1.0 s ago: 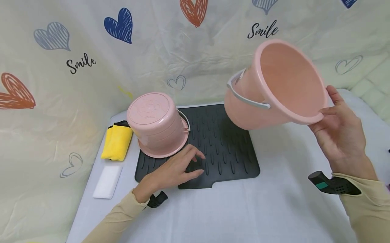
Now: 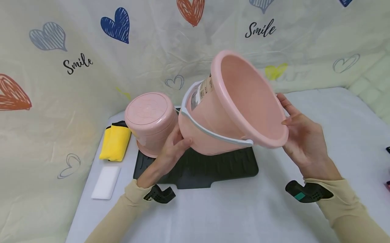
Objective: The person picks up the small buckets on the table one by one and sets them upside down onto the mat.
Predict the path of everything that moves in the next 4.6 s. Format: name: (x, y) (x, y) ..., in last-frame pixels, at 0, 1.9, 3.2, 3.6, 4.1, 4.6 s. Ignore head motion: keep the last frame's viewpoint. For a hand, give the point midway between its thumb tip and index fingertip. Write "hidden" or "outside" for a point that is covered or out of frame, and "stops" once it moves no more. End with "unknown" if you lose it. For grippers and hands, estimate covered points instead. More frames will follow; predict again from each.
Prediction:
pink bucket with pale handle: (229, 110) (215, 120) (213, 122) (210, 121) (204, 119) (205, 122)
left hand: (196, 126) (181, 144) (180, 130) (179, 127) unknown
right hand: (287, 106) (267, 110) (259, 114) (257, 115) (253, 116) (252, 116)

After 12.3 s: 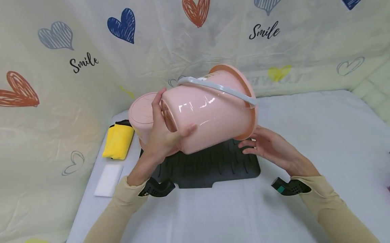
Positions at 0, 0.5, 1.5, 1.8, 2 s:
pink bucket with pale handle: (210, 110) (224, 103) (225, 114) (221, 111) (218, 111)
left hand: (184, 104) (214, 96) (240, 103) (239, 100) (237, 99)
right hand: (252, 130) (268, 125) (286, 123) stops

